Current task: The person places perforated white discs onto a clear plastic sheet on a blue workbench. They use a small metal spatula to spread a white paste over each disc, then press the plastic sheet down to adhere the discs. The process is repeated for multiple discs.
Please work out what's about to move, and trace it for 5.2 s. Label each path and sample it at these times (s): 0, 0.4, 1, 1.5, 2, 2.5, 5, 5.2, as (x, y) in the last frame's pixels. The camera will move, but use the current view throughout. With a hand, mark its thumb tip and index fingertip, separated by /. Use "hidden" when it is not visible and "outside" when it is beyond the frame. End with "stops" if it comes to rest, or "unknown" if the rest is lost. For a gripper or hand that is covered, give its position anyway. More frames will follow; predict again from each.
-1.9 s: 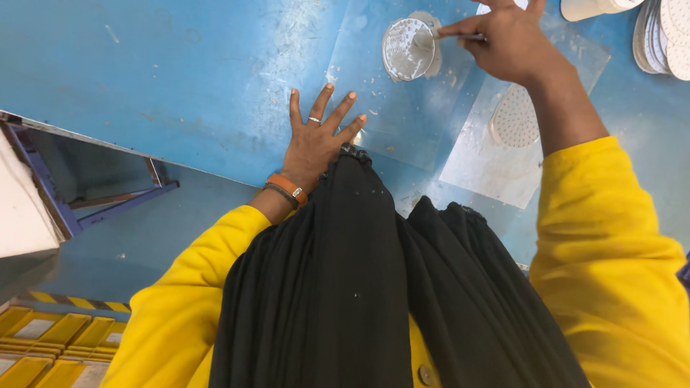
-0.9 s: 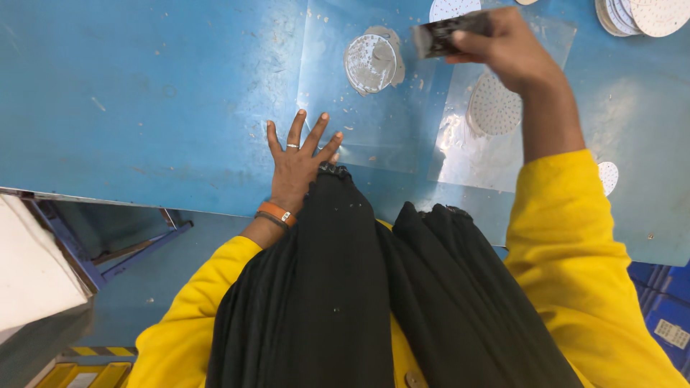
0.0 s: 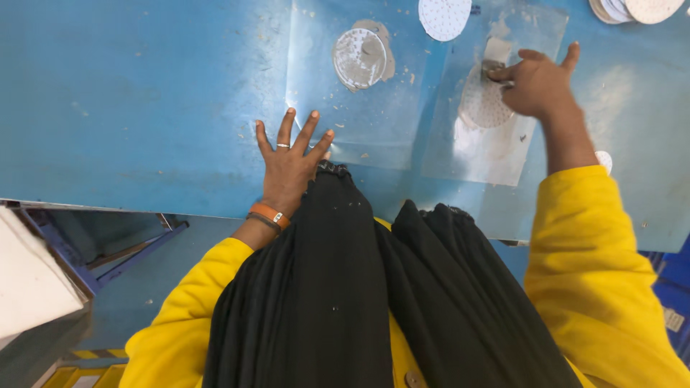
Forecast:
small metal spatula: (494, 71) (381, 30) (348, 87) (369, 44) (386, 80) (507, 5) hidden hidden
clear plastic stencil sheet: (357, 78) (357, 78) (357, 78) (357, 78) (357, 78) (357, 78) (427, 18) (446, 20)
small perforated white disc: (359, 57) (359, 57) (359, 57) (359, 57) (359, 57) (359, 57) (388, 118) (490, 125)
left hand: (323, 154)/(333, 133) (318, 154)/(332, 133) (328, 155)/(333, 133) (326, 155)/(333, 133) (326, 155)/(333, 132) (324, 154)/(331, 134) (380, 3)/(379, 4) (375, 21)/(386, 17)
right hand: (513, 84)/(495, 71) (396, 30)/(380, 20) (370, 75)/(351, 74) (384, 36)/(368, 34) (403, 73)/(381, 72) (525, 9)/outside (355, 134)/(352, 74) (415, 141)/(444, 87)

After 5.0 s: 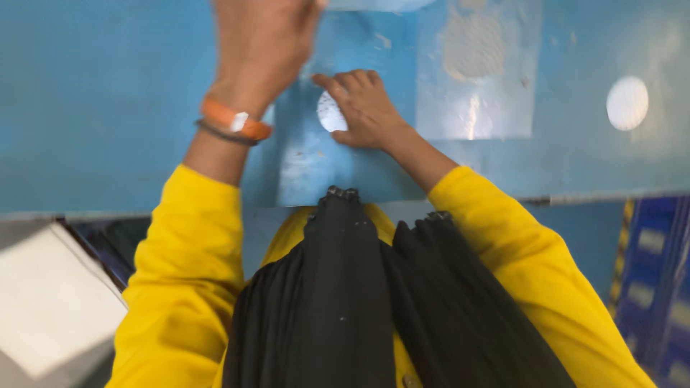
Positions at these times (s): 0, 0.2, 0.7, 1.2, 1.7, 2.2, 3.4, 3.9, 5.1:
clear plastic stencil sheet: (372, 5) (392, 2) (346, 36) (346, 36) (346, 36) (337, 46) (326, 101) stops
small perforated white disc: (335, 111) (435, 97) (654, 124) outside outside outside hidden hidden hidden
larger perforated white disc: outside outside outside outside outside (450, 74) (326, 89) (322, 72) (323, 72)
left hand: (312, 3)/(312, 4) (312, 22)/(323, 15) (309, 95)/(312, 86) (329, 135)/(335, 119) (319, 143)/(324, 128) (304, 112)/(310, 100) (293, 176)/(301, 151) (299, 177)/(299, 149) (302, 180)/(301, 150)
right hand: (336, 132)/(318, 76) (397, 128)/(411, 68) (626, 119)/outside (434, 6)/outside (410, 14)/outside (431, 117)/(469, 37) (340, 122)/(355, 84) (343, 106)/(354, 79) (339, 96)/(349, 80)

